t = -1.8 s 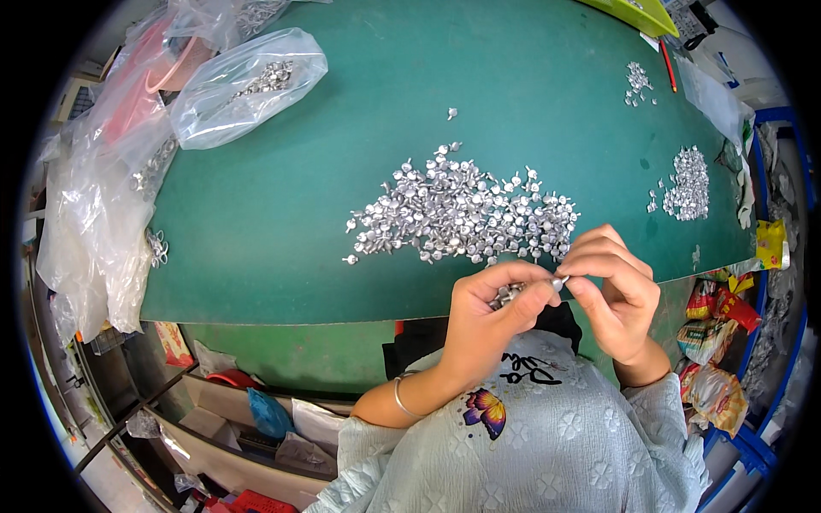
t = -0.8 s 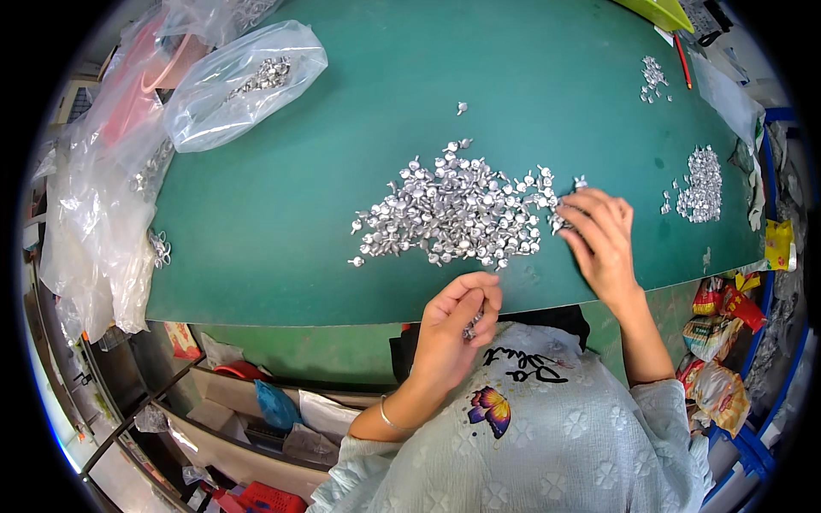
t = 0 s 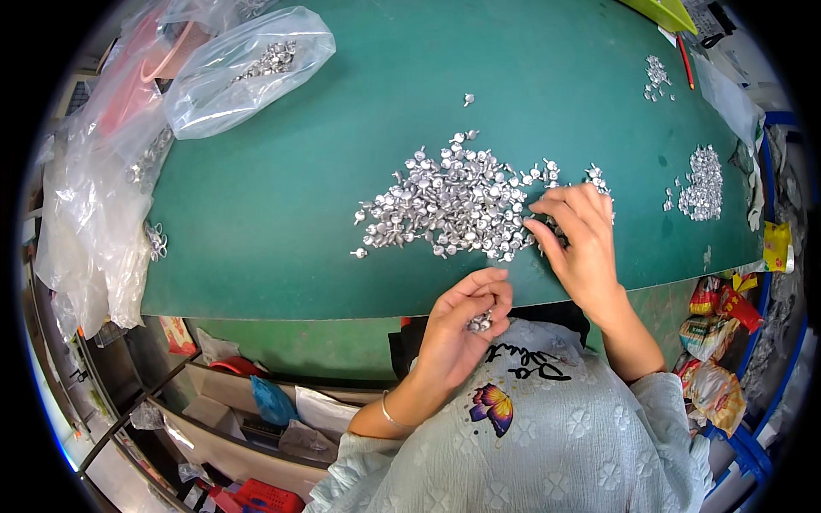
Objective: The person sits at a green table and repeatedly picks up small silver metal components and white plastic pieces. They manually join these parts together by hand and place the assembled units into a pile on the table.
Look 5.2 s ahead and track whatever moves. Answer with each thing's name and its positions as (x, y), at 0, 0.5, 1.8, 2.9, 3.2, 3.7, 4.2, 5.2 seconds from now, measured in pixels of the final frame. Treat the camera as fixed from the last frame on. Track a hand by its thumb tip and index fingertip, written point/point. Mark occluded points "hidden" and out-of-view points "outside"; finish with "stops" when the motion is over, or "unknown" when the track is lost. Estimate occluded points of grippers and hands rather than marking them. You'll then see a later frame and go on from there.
handful of small silver parts: (480, 322) (481, 287) hidden (460, 297) (469, 298) (490, 296) (494, 300) (473, 290)
small silver stemmed part: hidden hidden hidden hidden (545, 210) (546, 274) (554, 283) hidden
left hand: (489, 290)/(504, 271) (513, 279)/(515, 258) (480, 267)/(493, 254) (486, 275)/(494, 249) (500, 279)/(502, 250) (536, 284)/(540, 262) (542, 289)/(546, 271) (511, 275)/(512, 256)
right hand: (534, 224)/(541, 210) (546, 244)/(550, 235) (644, 207)/(653, 197) (536, 218)/(536, 202) (556, 219)/(556, 211) (554, 270)/(552, 260) (552, 293)/(560, 273) (640, 204)/(647, 194)

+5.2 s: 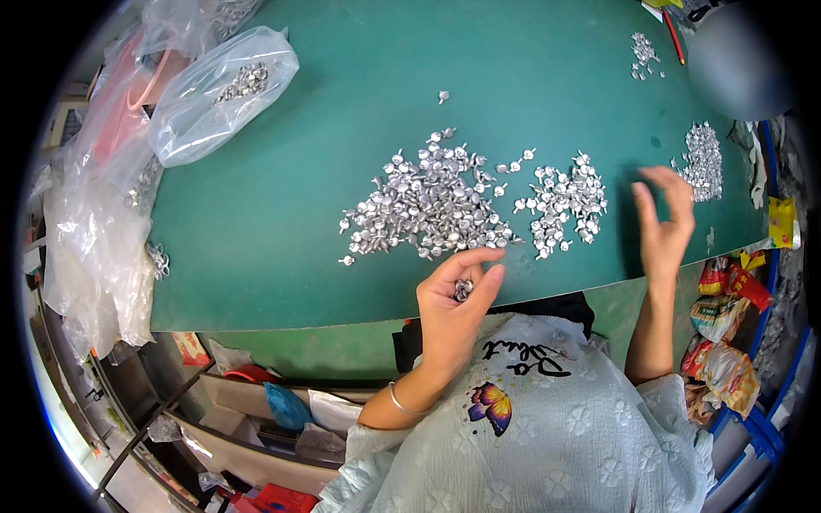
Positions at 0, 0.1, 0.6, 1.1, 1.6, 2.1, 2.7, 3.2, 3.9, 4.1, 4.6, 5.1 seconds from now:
handful of small silver parts: (462, 290) (465, 292) (478, 290) (482, 294) (510, 298) (526, 302) (525, 302) (509, 275) (509, 275) (512, 281) (533, 293) (520, 289)
small silver stemmed part: hidden hidden (532, 250) (576, 227) hidden hidden hidden hidden hidden hidden hidden hidden
small silver stemmed part: hidden hidden hidden hidden hidden hidden hidden (566, 242) (597, 234) (667, 177) hidden hidden
left hand: (501, 273)/(501, 253) (502, 273)/(502, 254) (520, 276)/(519, 253) (526, 276)/(526, 257) (546, 284)/(550, 266) (557, 286)/(562, 270) (556, 287)/(561, 271) (546, 259)/(555, 255) (548, 261)/(554, 246) (550, 265)/(554, 247) (564, 280)/(561, 253) (551, 276)/(547, 250)
right hand: (635, 189)/(641, 178) (567, 210)/(570, 193) (539, 258)/(544, 242) (581, 234)/(589, 226) (605, 213)/(611, 202) (571, 215)/(572, 203) (565, 221)/(571, 210) (573, 247)/(579, 238) (603, 233)/(607, 229) (671, 181)/(673, 179) (629, 225)/(638, 213) (602, 222)/(610, 207)

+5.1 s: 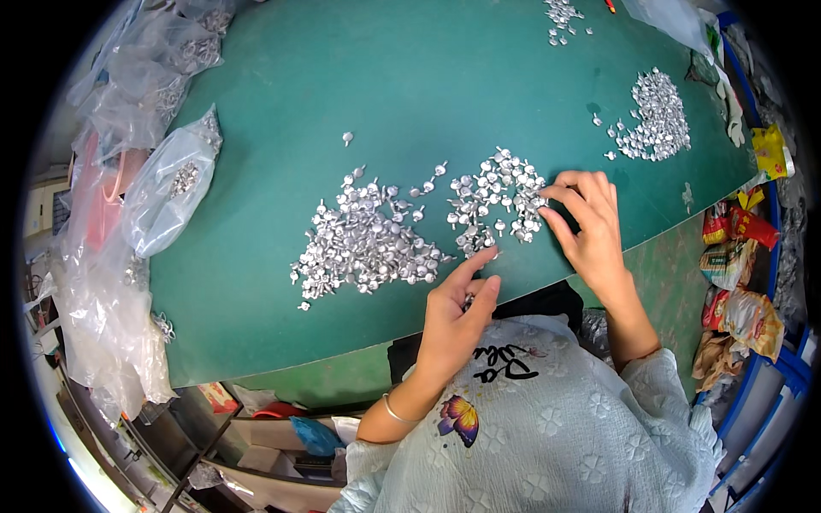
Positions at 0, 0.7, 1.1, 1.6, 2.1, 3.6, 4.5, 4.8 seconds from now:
handful of small silver parts: (468, 301) (466, 302) (463, 303) (469, 303) (478, 300) (486, 301) (419, 292) (398, 289)
small silver cap part: (541, 201) (609, 158) (598, 161) stops
small silver stemmed part: hidden hidden hidden (548, 205) (534, 264) (501, 288) hidden hidden
left hand: (496, 283)/(493, 256) (495, 282)/(494, 253) (492, 283)/(485, 249) (501, 284)/(496, 249) (522, 277)/(523, 250) (496, 269)/(501, 275) (463, 250)/(486, 249) (386, 246)/(409, 230)
right hand: (548, 212)/(550, 195) (617, 162)/(620, 161) (608, 164)/(613, 154) (557, 209)/(561, 202) (538, 266)/(545, 258) (557, 198)/(561, 186) (471, 12)/(472, 15) outside

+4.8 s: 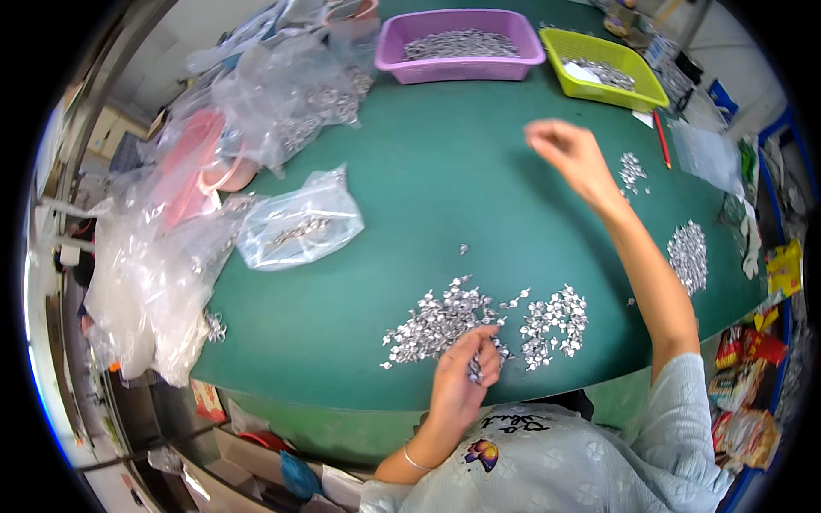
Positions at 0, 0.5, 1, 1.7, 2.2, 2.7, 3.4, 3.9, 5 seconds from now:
handful of small silver parts: (475, 369) (300, 256) (312, 242) hidden hidden hidden hidden hidden hidden
large pile of silver parts: (443, 324) (443, 324) (443, 324) (459, 325) (458, 324) (481, 323) (482, 325) (475, 323) (475, 323)
small cluster of silver parts: (554, 326) (554, 326) (554, 326) (540, 325) (519, 317) hidden hidden hidden hidden
small silver stemmed part: hidden hidden hidden hidden hidden hidden (547, 336) (544, 381) hidden
left hand: (475, 337)/(493, 329) (283, 240)/(291, 215) (290, 235)/(300, 224) (454, 347)/(420, 305) (429, 351)/(394, 319) (468, 347)/(446, 306) (461, 342)/(467, 319) (528, 383)/(537, 367) (538, 399)/(538, 372)
right hand: (532, 142)/(529, 135) (583, 314)/(577, 305) (582, 335)/(577, 327) (535, 353)/(550, 303) (504, 304)/(498, 259) (525, 329)/(508, 293) (552, 338)/(553, 329) (542, 385)/(541, 373) (547, 401)/(554, 389)

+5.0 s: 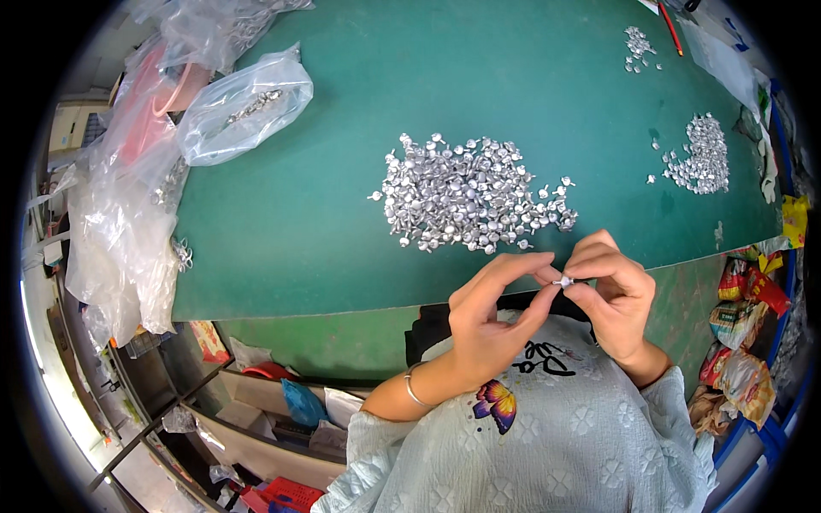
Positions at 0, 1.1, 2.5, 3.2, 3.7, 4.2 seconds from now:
left hand: (546, 287)/(544, 245) (554, 265)/(557, 240) (548, 256)/(554, 249) (553, 274)/(558, 256) (528, 253)/(544, 246) (524, 242)/(535, 232)
right hand: (559, 290)/(567, 274) (564, 250)/(570, 242) (586, 230)/(576, 237) (566, 278)/(572, 256) (567, 190)/(570, 182) outside

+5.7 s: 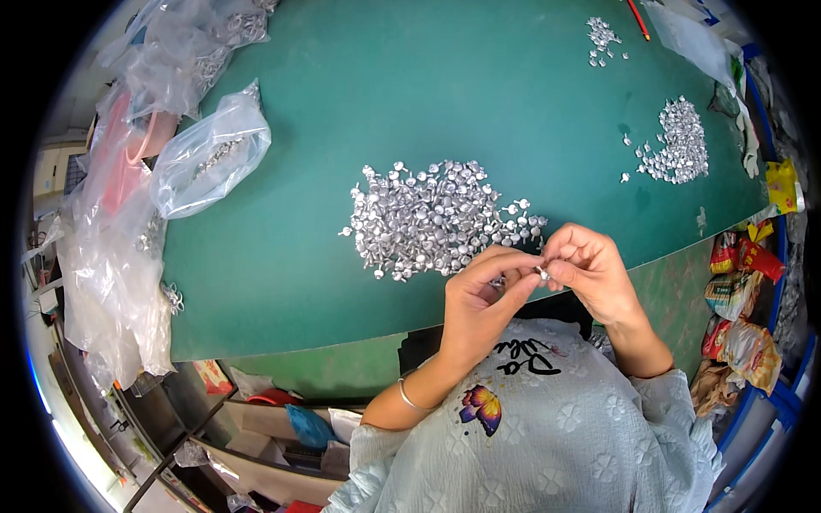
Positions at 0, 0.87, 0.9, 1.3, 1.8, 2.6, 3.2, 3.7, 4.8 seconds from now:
small silver stemmed part: hidden hidden hidden (540, 222) (544, 267) (530, 295) hidden hidden hidden
small bunch of silver parts: (498, 282) (497, 293) (498, 292) (513, 302) (505, 281) (521, 300) (498, 286) (497, 289) (498, 280)
left hand: (534, 279)/(539, 261) (534, 294)/(535, 279) (535, 296)/(534, 281) (512, 280)/(523, 277) (538, 279)/(539, 258) (524, 286)/(526, 287) (535, 284)/(533, 258) (536, 287)/(539, 273) (530, 275)/(527, 245)
right hand: (549, 264)/(544, 259) (549, 290)/(549, 276) (549, 289)/(548, 276) (550, 228)/(552, 215) (554, 272)/(553, 259) (558, 259)/(558, 249) (556, 274)/(546, 263) (555, 282)/(542, 271) (542, 254)/(546, 248)

